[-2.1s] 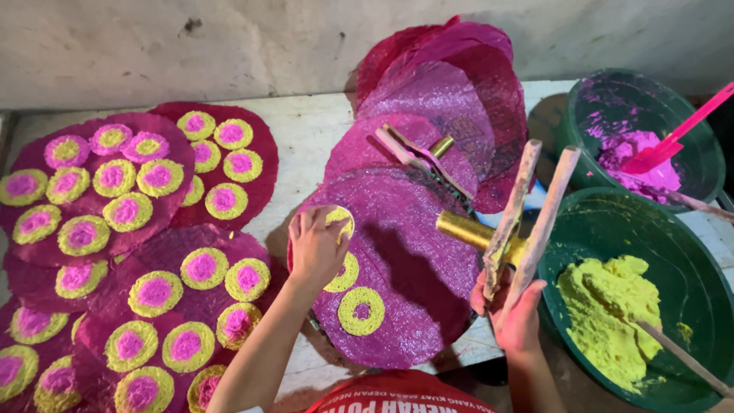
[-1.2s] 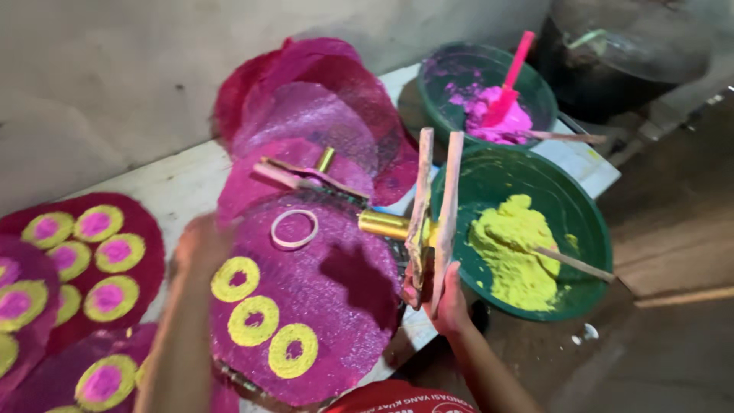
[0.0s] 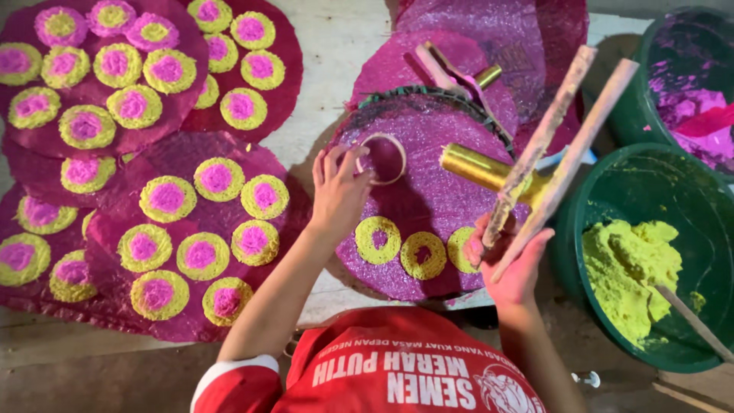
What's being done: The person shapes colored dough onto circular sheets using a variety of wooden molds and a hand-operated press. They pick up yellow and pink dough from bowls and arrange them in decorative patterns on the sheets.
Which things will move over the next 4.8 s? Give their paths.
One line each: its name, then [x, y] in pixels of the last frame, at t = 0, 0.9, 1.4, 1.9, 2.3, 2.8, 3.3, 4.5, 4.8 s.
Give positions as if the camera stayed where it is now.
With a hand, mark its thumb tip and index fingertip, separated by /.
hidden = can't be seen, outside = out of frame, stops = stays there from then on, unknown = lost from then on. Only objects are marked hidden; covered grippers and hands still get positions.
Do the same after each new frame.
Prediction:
wooden dough press with brass barrel and yellow residue: [528, 184] [384, 160] [381, 161] [396, 168] [487, 131] [591, 219] [464, 388] [160, 283] [66, 313]
thin pale ring mold: [381, 158] [373, 185] [373, 185] [373, 185] [377, 174] [453, 194] [441, 175] stops
left hand: [371, 189]/[374, 176] [286, 100]/[306, 117] [297, 118]/[310, 134] [313, 115]/[322, 137] [396, 197]/[354, 140] [480, 232]/[486, 137] [447, 299]/[476, 243] [209, 332]/[211, 295] [147, 328]/[118, 317]
right hand: [558, 238]/[487, 226] [428, 162]/[440, 191] [416, 165]/[438, 179] [427, 173]/[437, 182] [549, 173]/[512, 205] [595, 273]/[545, 258] outside/[525, 364] [349, 270]/[313, 217] [357, 267]/[335, 230]

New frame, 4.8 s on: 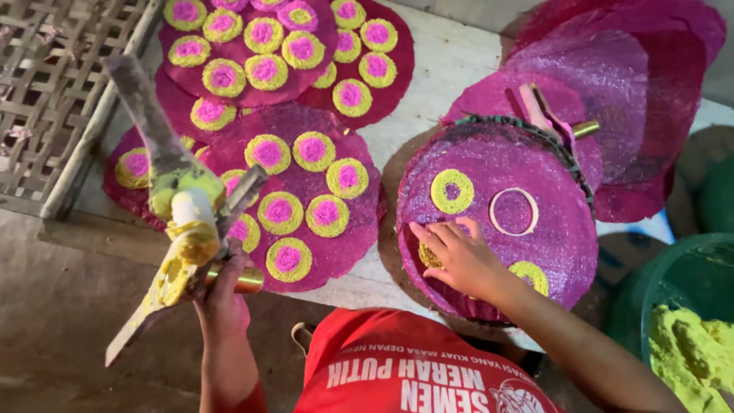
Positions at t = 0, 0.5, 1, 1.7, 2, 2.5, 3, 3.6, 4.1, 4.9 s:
wooden dough press with brass barrel and yellow residue: [189, 224] [204, 221] [473, 230] [641, 239] outside outside outside outside outside outside
yellow dough ring: [436, 249] [460, 240] [493, 242] [562, 238] [686, 284] hidden hidden hidden hidden hidden
left hand: [240, 261]/[222, 243] [250, 242]/[239, 230] [477, 243]/[471, 193] [634, 282]/[640, 250] outside outside outside outside outside outside
right hand: [425, 274]/[417, 231] [455, 249]/[463, 229] [566, 270]/[554, 238] outside outside outside outside outside outside outside

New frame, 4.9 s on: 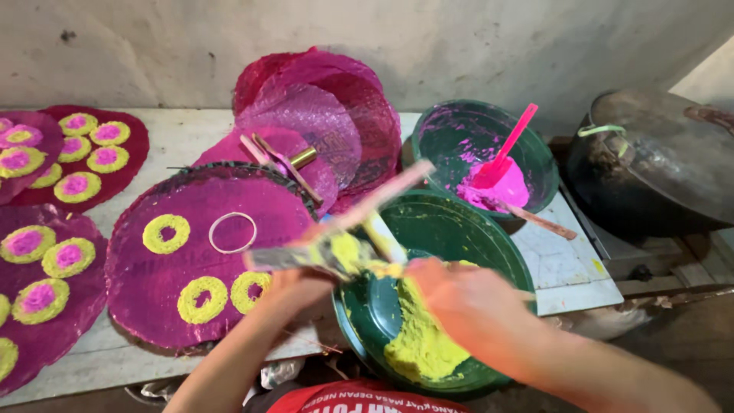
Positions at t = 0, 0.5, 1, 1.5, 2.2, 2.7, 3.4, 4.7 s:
wooden dough press with brass barrel and yellow residue: [346, 241] [341, 211] [305, 194] [220, 287] [54, 303] [264, 235] [194, 228] [58, 260]
thin pale ring mold: [233, 233] [233, 233] [233, 233] [233, 233] [233, 233] [217, 243] [105, 284] [61, 282]
long wooden spatula: [401, 271] [398, 273] [461, 294] [457, 327] stops
left hand: [355, 257]/[346, 227] [354, 226]/[334, 176] [317, 225]/[308, 204] [194, 336]/[222, 298] [75, 333]/[98, 307] [193, 210]/[192, 204] [69, 309]/[82, 290] outside
right hand: [430, 289]/[423, 278] [415, 291]/[407, 270] [463, 315]/[471, 291] [244, 247]/[287, 182] [51, 315]/[99, 234] [226, 308]/[261, 271] [150, 295]/[194, 261] [81, 257]/[130, 293]

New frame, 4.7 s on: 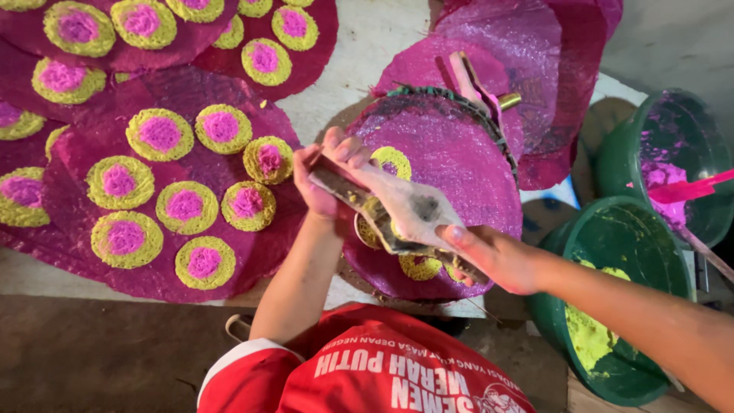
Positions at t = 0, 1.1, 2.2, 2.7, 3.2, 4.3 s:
wooden dough press with brass barrel and yellow residue: [401, 210] [430, 187] [538, 236] [534, 268] [505, 204] [444, 121]
thin pale ring mold: [375, 227] [375, 227] [403, 218] [432, 154] [450, 143] [450, 143]
left hand: [309, 146]/[330, 148] [339, 114]/[394, 120] [399, 250]/[387, 179] [425, 163]/[427, 138] [454, 202]/[470, 162] [357, 31]/[384, 51]
right hand: [449, 228]/[437, 255] [482, 210]/[461, 235] [571, 294]/[496, 256] [558, 327]/[495, 276] [531, 266]/[465, 251] [472, 138]/[467, 171]

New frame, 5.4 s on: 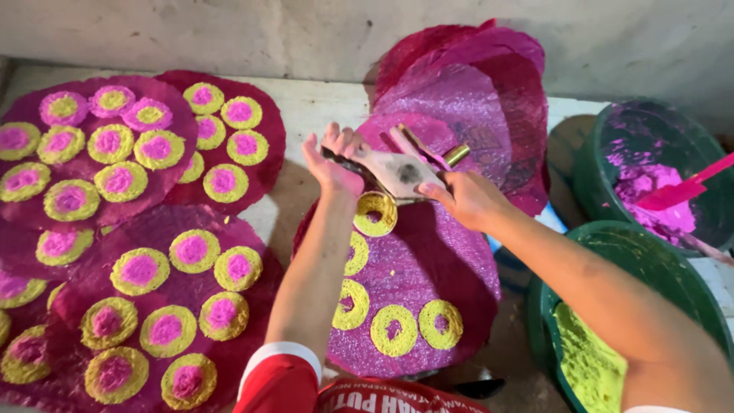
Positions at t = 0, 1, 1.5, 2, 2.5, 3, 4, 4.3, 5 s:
wooden dough press with brass barrel and yellow residue: [393, 176] [520, 253] [511, 284] outside [448, 410] outside [593, 279] [609, 286] [640, 303]
thin pale ring mold: [374, 213] [406, 248] [393, 276] [409, 263] stops
long wooden spatula: [679, 375] [679, 375] [679, 375] [679, 375] [679, 375] [679, 375] [602, 305] [637, 354] [714, 356]
left hand: [312, 133]/[332, 141] [406, 277]/[394, 223] [394, 325]/[392, 273] outside/[419, 404] [426, 391]/[439, 377] [683, 395]/[690, 383] [599, 302]/[592, 273] [617, 307]/[610, 276] [655, 321]/[647, 286]
right hand: [422, 189]/[440, 197] [554, 304]/[498, 287] [533, 358]/[495, 328] outside [611, 392]/[600, 370] outside [656, 343]/[652, 340] [682, 381]/[672, 370] outside

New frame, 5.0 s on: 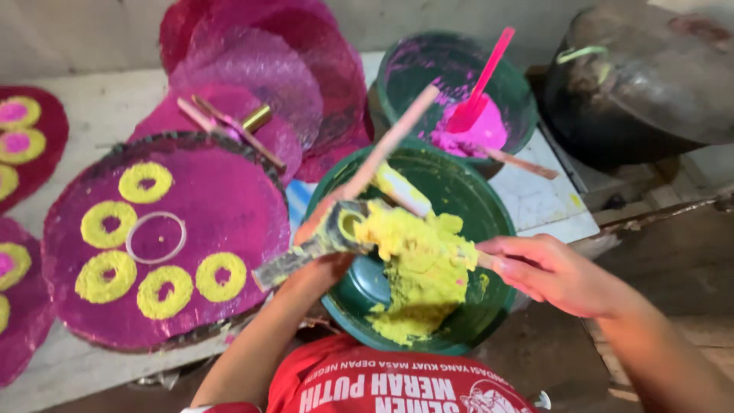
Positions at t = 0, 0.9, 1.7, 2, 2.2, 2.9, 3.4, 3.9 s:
wooden dough press with brass barrel and yellow residue: [350, 212] [359, 207] [335, 155] [350, 159] [334, 153] [205, 285] outside outside
long wooden spatula: [476, 258] [429, 215] [380, 222] [409, 194] [387, 228] [475, 312] stops
left hand: [367, 229]/[356, 193] [342, 198]/[365, 183] [345, 164]/[316, 129] [366, 175]/[310, 113] [347, 167]/[304, 116] [196, 336]/[230, 300] [50, 405]/[70, 369] outside
right hand: [489, 265]/[469, 255] [475, 249]/[468, 232] [402, 257]/[398, 222] [427, 226]/[422, 200] [402, 263]/[398, 235] [212, 280]/[270, 172] outside [152, 247]/[154, 269]

